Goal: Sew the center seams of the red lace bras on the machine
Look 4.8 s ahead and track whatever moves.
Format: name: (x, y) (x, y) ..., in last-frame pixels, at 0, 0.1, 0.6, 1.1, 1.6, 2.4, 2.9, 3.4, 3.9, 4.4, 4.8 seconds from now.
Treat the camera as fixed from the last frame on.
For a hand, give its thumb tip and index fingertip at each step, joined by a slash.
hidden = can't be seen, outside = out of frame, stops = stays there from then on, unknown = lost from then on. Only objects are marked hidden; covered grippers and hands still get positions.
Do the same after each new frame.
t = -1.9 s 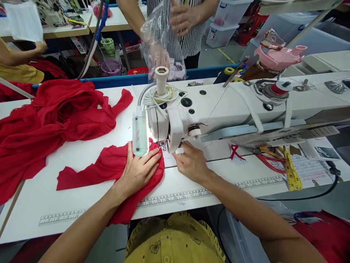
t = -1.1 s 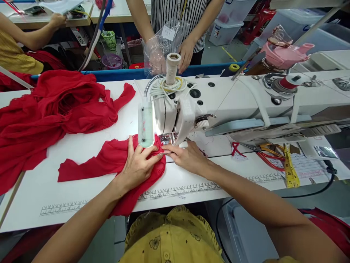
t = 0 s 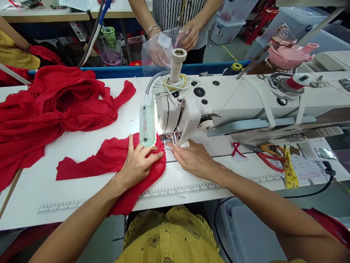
left hand: (149, 156)/(162, 153) (150, 156)/(162, 153) (151, 156)/(163, 153) (152, 156)/(163, 153) (152, 156)/(161, 154) (150, 156)/(163, 146) (153, 156)/(161, 146) (153, 153)/(163, 144) stops
right hand: (175, 151)/(169, 146) (180, 153)/(169, 148) (170, 151)/(167, 148) (166, 150)/(162, 148) (168, 146)/(167, 144) (173, 151)/(168, 146) (170, 153)/(167, 150) (169, 154)/(167, 150) (169, 155)/(171, 154) (170, 151)/(172, 152) (172, 150)/(172, 152)

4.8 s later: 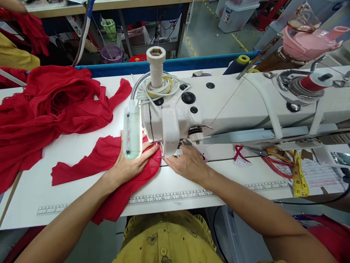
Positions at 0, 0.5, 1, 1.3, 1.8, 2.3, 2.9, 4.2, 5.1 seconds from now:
right hand: (168, 154)/(169, 156) (170, 154)/(171, 158) (170, 153)/(169, 156) (171, 153)/(167, 154) (168, 154)/(166, 155) (167, 154)/(161, 151) (168, 155)/(172, 161) (165, 159)/(162, 157) (170, 154)/(162, 149)

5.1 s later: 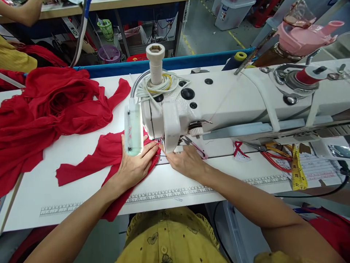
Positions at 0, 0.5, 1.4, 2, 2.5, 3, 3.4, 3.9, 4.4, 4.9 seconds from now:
red lace bra: (114, 158) (112, 158) (108, 238) hidden (147, 173) (145, 165) (146, 163) stops
left hand: (151, 156)/(158, 146) (149, 150)/(156, 142) outside unknown
right hand: (170, 152)/(162, 147) (169, 152)/(165, 150) (136, 260)/(130, 250) unknown

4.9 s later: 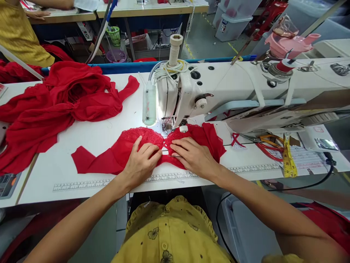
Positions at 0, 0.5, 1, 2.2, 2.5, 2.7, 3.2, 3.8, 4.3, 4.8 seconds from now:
left hand: (156, 155)/(162, 153) (159, 156)/(165, 151) (158, 153)/(164, 147) (158, 152)/(165, 145) (158, 152)/(165, 145) (159, 153)/(165, 146) (159, 152)/(162, 146) (155, 151)/(158, 149) (157, 153)/(163, 151) (155, 155)/(163, 152)
right hand: (175, 154)/(171, 146) (176, 152)/(167, 150) (169, 150)/(167, 142) (171, 151)/(166, 143) (171, 152)/(166, 143) (171, 151)/(167, 143) (169, 154)/(169, 144) (170, 154)/(164, 147) (169, 153)/(163, 146) (171, 155)/(168, 143)

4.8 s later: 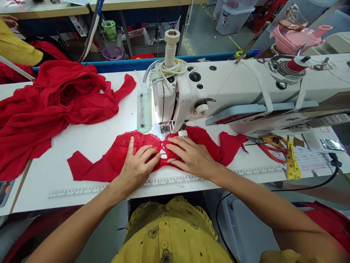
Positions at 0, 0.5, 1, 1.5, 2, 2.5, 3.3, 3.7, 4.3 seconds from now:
red lace bra: (160, 150) (160, 152) (159, 150) (160, 150) (160, 150) (160, 150) (154, 164) outside (154, 162)
left hand: (152, 159)/(161, 156) (153, 160)/(160, 157) (152, 160)/(160, 155) (153, 160)/(159, 148) (156, 161)/(156, 144) (155, 162)/(156, 144) (166, 164)/(163, 173) outside (144, 166)/(151, 160)
right hand: (169, 160)/(166, 147) (166, 158)/(163, 149) (167, 162)/(166, 145) (168, 162)/(166, 143) (167, 163)/(166, 143) (167, 163)/(167, 144) (164, 200)/(169, 196) (190, 251)/(176, 232) (166, 165)/(159, 159)

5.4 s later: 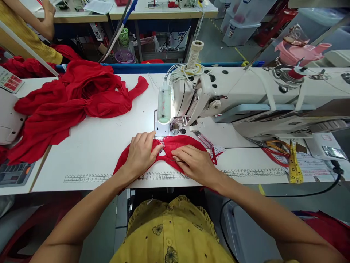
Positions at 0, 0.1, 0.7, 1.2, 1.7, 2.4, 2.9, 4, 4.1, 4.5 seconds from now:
red lace bra: (165, 153) (165, 154) (165, 157) (158, 162) (141, 144) (136, 148) (135, 147) (138, 148) stops
pink thread snips: (204, 140) (204, 140) (204, 140) (204, 140) (204, 140) (209, 135) (184, 159) (189, 149) (195, 150) (184, 154)
left hand: (160, 144)/(156, 135) (162, 145)/(156, 143) (171, 141)/(166, 147) (177, 171)/(176, 183) (151, 131)/(145, 129) (168, 152)/(159, 147) (170, 152)/(161, 145) (172, 155)/(165, 149) (171, 155)/(164, 149) (172, 157)/(166, 152)
right hand: (176, 157)/(172, 155) (173, 159)/(172, 156) (170, 159)/(173, 158) (174, 157)/(177, 157) (200, 147)/(194, 144) (217, 138)/(213, 136) (182, 162)/(180, 154) (187, 154)/(186, 150) (188, 154)/(189, 149) (180, 155)/(178, 157)

